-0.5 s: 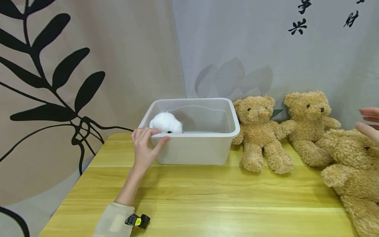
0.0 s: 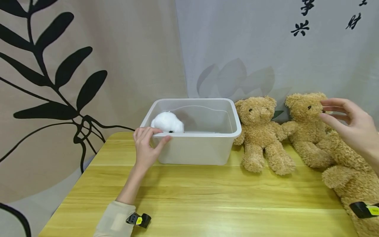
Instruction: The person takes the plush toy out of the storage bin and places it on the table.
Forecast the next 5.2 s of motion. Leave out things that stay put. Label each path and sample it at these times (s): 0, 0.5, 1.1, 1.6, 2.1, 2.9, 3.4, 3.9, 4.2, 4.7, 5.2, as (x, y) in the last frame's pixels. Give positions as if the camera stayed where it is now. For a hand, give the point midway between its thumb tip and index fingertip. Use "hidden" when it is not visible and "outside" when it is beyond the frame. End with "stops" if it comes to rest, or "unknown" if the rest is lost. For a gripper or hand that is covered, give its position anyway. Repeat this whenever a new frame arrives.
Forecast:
white plush dog in red sweater: (168, 124) (168, 124) (168, 124) (168, 124) (168, 124) (168, 123) (174, 124) (174, 124) (177, 123) (185, 120) (195, 110)
right hand: (317, 108) (272, 105) (228, 112) (197, 115) (174, 111) (165, 123) (172, 120) (171, 121) (174, 117) (181, 105) (192, 91)

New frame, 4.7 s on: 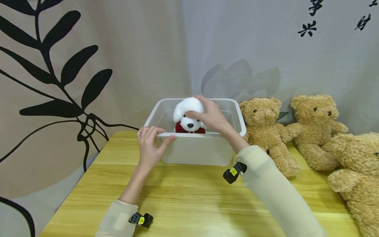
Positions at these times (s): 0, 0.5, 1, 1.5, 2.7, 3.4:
white plush dog in red sweater: (189, 120) (199, 110) (218, 97) (256, 87) (299, 164) (296, 195)
right hand: (186, 105) (197, 91) (218, 73) (262, 60) (308, 138) (298, 174)

